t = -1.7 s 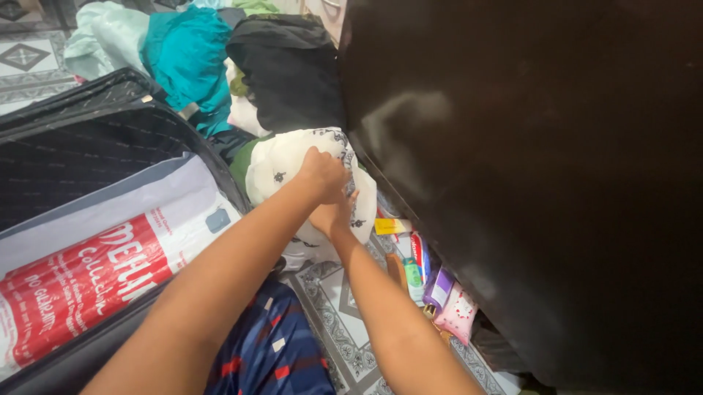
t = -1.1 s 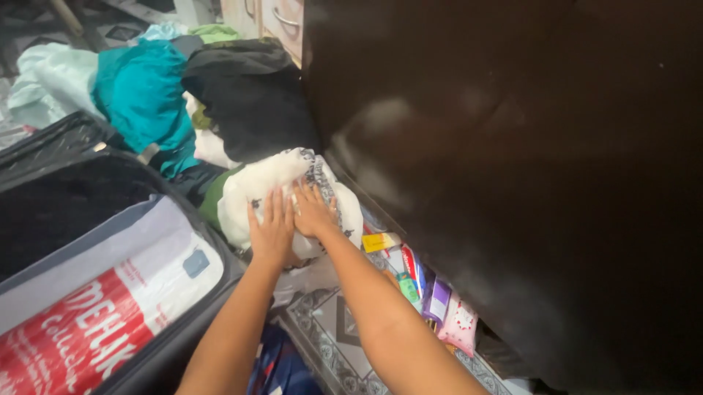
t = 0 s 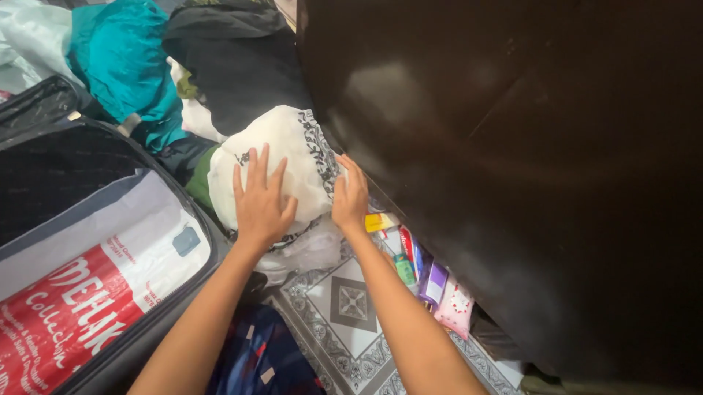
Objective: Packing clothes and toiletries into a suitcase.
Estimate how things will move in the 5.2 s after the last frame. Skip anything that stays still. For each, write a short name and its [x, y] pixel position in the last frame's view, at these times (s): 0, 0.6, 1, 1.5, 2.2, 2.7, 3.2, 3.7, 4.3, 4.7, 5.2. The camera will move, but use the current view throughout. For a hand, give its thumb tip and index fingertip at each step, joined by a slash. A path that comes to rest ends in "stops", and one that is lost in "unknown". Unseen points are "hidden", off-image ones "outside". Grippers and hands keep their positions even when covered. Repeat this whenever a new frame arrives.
stack of clothes topped by white embroidered garment: [275, 176] [284, 184] [294, 172] [292, 176] [292, 170] [294, 174] [289, 176] [287, 174] [285, 177] [288, 176] [281, 173]
left hand: [295, 199]/[284, 157] [299, 251]/[299, 214] [315, 223]/[309, 185] [304, 212]/[271, 160] [296, 222]/[264, 160] [283, 214]/[261, 157] [303, 225]/[280, 157] [291, 224]/[275, 158] [287, 226]/[271, 161] [290, 228]/[272, 162] [288, 207]/[280, 155]
right hand: [341, 177]/[339, 156] [301, 232]/[313, 200] [309, 185]/[319, 152] [280, 172]/[282, 147] [283, 175]/[284, 147] [279, 185]/[283, 151] [279, 201]/[279, 156] [273, 202]/[280, 157] [272, 202]/[276, 159] [274, 205]/[278, 162] [281, 195]/[281, 163]

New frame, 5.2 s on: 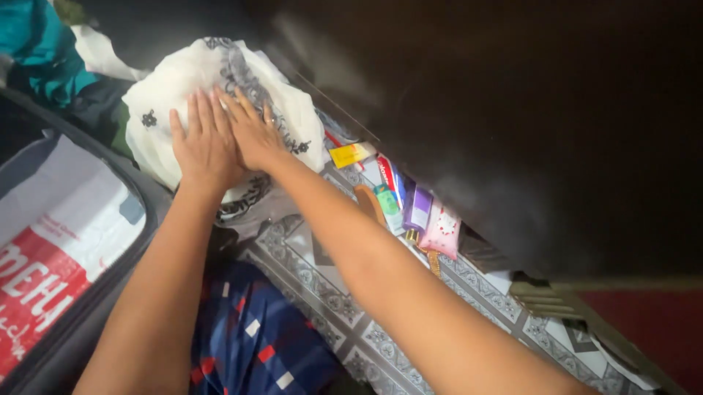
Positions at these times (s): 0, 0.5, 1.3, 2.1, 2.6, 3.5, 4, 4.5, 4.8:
stack of clothes topped by white embroidered garment: [220, 115] [204, 96] [202, 102] [180, 85] [178, 73] [180, 82] [165, 81] [172, 99] [153, 86]
left hand: [238, 157]/[212, 91] [265, 171]/[241, 118] [221, 109]/[198, 82] [193, 85]/[173, 59] [208, 65]/[177, 32] [284, 214]/[260, 162] [255, 175]/[239, 142] [251, 158]/[231, 136] [259, 151]/[250, 145]
right hand: [228, 143]/[219, 102] [258, 169]/[252, 122] [230, 121]/[212, 94] [199, 108]/[187, 70] [230, 92]/[218, 72] [284, 215]/[279, 161] [254, 168]/[244, 141] [240, 165]/[234, 135] [241, 145]/[239, 123]

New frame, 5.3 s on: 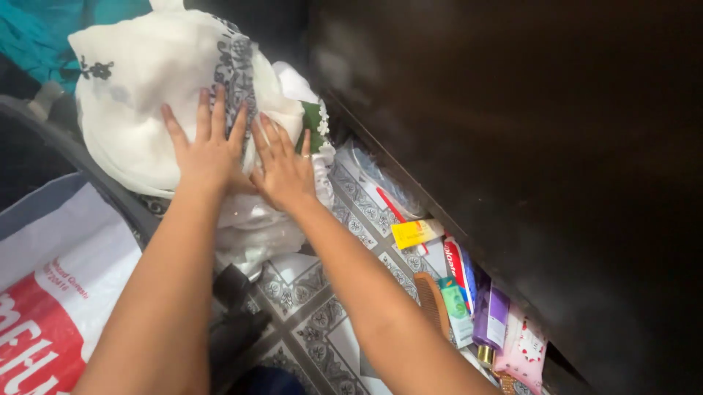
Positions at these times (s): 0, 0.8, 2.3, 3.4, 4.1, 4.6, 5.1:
stack of clothes topped by white embroidered garment: [198, 115] [191, 135] [199, 130] [211, 123] [211, 123] [199, 110] outside
left hand: [259, 189]/[245, 104] [254, 194]/[224, 103] [266, 203]/[242, 106] [221, 73]/[205, 60] [281, 110]/[226, 61] [310, 223]/[332, 164] [339, 240]/[354, 205]
right hand: [253, 166]/[256, 120] [252, 169]/[248, 129] [281, 169]/[286, 128] [329, 180]/[357, 174] [335, 211]/[359, 193] [327, 229]/[352, 206] [329, 235]/[350, 210]

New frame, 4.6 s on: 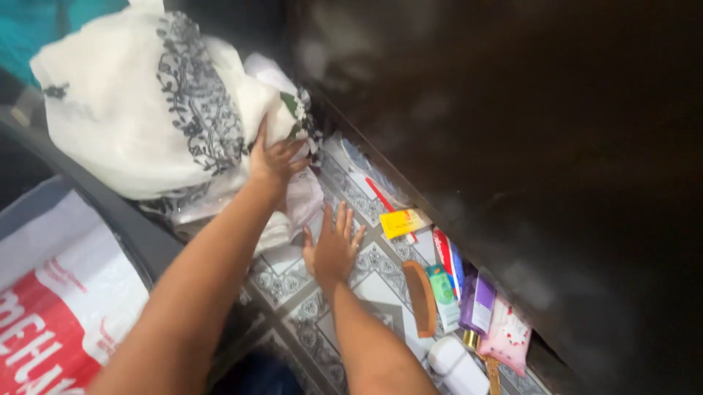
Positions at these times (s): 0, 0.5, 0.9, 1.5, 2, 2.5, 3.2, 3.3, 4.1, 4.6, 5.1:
stack of clothes topped by white embroidered garment: [170, 115] [290, 196] stops
green tube: [442, 291] [442, 291] [442, 291] [442, 291] [442, 291] [442, 291] [442, 291] [442, 291] [442, 291] [442, 291] [388, 287]
purple perfume bottle with gold cap: [477, 304] [477, 304] [477, 304] [477, 304] [477, 304] [477, 304] [482, 303] [473, 301] [407, 281] [396, 278] [362, 275]
pink patterned pouch: [506, 335] [506, 335] [506, 335] [506, 335] [506, 335] [521, 347] [521, 328] [506, 325] [417, 322] [400, 324] [375, 324]
wooden comb: [420, 297] [420, 297] [420, 297] [420, 297] [420, 297] [420, 297] [424, 294] [415, 288] [339, 255] [333, 259] [324, 235]
white soap case: [458, 366] [458, 366] [458, 366] [458, 366] [458, 366] [458, 366] [458, 366] [458, 366] [458, 366] [458, 366] outside
gold hand mirror: [492, 373] [492, 373] [492, 373] [492, 373] [492, 373] [492, 373] hidden hidden [511, 383] [502, 377] [468, 369]
left hand: [290, 221]/[310, 163] [318, 236]/[332, 203] [366, 269]/[369, 230] [396, 324]/[383, 273] [402, 321]/[400, 268] [387, 329]/[391, 282] [429, 340]/[440, 293] [431, 338]/[440, 294] [385, 335]/[377, 282] [396, 363]/[389, 289] [383, 369]/[385, 294]
right hand: [307, 227]/[331, 203] [309, 232]/[330, 207] [364, 263]/[383, 235] [411, 303]/[430, 276] [420, 302]/[431, 271] [442, 321]/[472, 297] [475, 315]/[500, 297] [456, 317]/[481, 298] [400, 315]/[417, 280] [418, 292]/[435, 276] [381, 282]/[403, 261]

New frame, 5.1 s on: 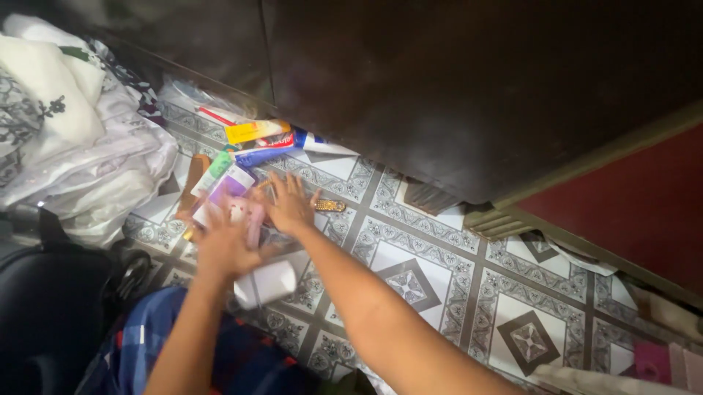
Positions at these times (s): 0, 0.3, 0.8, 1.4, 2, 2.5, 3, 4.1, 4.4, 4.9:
yellow tube: [256, 131] [256, 131] [256, 131] [248, 126] [240, 128] [203, 148] [197, 128] stops
red Colgate toothpaste tube: [269, 142] [269, 142] [269, 142] [236, 141] [272, 139] [256, 162] [224, 160] [216, 152] stops
green tube: [213, 172] [159, 134] stops
purple perfume bottle with gold cap: [226, 192] [215, 193] [211, 191] [208, 188] [204, 182] [160, 195] [137, 190] stops
pink patterned pouch: [245, 219] [226, 221] [237, 214] [239, 210] [234, 206] [204, 216] [171, 225] [166, 215] [168, 208] [158, 209]
white soap case: [266, 283] [257, 288] [254, 259] [262, 246] [261, 242] [215, 270] [172, 260] hidden hidden hidden
gold hand mirror: [302, 204] [279, 199] [266, 191] [266, 191] [266, 191] [266, 191] [266, 191] [225, 193] [226, 190] [229, 178]
white lotion bottle with blue cap: [322, 144] [322, 144] [290, 122] [239, 96] [208, 114] [174, 158] [172, 178] [183, 171] [184, 167] [180, 162]
left hand: [278, 256]/[253, 198] [280, 249]/[287, 216] [267, 240]/[244, 194] [271, 233]/[245, 194] [270, 229]/[243, 191] [243, 234]/[206, 189] [251, 259]/[253, 227] [201, 250]/[194, 193] [206, 231]/[168, 187] [195, 249]/[183, 196]
right hand: [255, 195]/[274, 173] [294, 191]/[290, 177] [288, 160]/[299, 138] [228, 157]/[243, 137] [234, 129]/[244, 122] [209, 160]/[230, 136] [224, 170]/[253, 156] [240, 203]/[254, 184] [244, 204]/[253, 179] [224, 194]/[249, 166]

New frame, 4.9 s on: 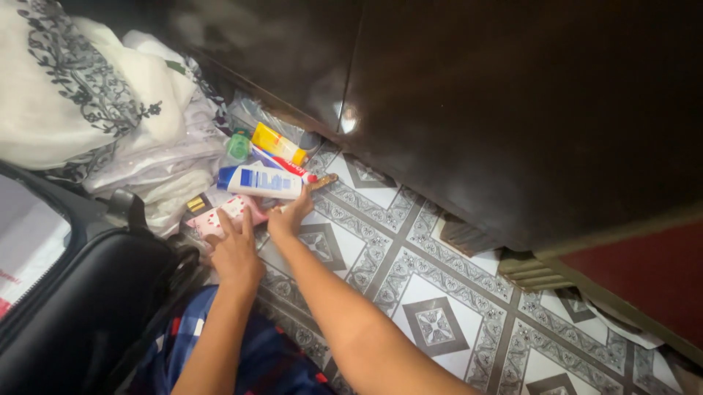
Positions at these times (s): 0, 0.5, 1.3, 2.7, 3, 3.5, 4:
yellow tube: [278, 144] [278, 144] [278, 144] [249, 134] [258, 120] [241, 119] [241, 119]
red Colgate toothpaste tube: [285, 165] [285, 165] [268, 154] [252, 153] [253, 134] [244, 139] [260, 147]
pink patterned pouch: [225, 217] [226, 219] [221, 209] [207, 222] [221, 209] [215, 212] [218, 217]
white soap case: hidden [248, 244] [243, 229] hidden [247, 230] stops
gold hand mirror: [297, 199] [289, 207] [273, 198] [255, 200] stops
white lotion bottle with blue cap: [263, 181] [249, 192] [240, 182] [230, 186] [230, 186] [230, 186] [238, 196]
left hand: [249, 259]/[247, 207] [260, 256]/[211, 204] [261, 243]/[210, 204] [266, 236]/[218, 195] [264, 237]/[219, 196] [265, 234]/[216, 195] [267, 243]/[206, 211]
right hand: [279, 209]/[306, 185] [294, 209]/[313, 194] [286, 177]/[303, 165] [264, 164]/[272, 151] [267, 136]/[286, 122] [232, 155]/[241, 138] [274, 171]/[279, 161]

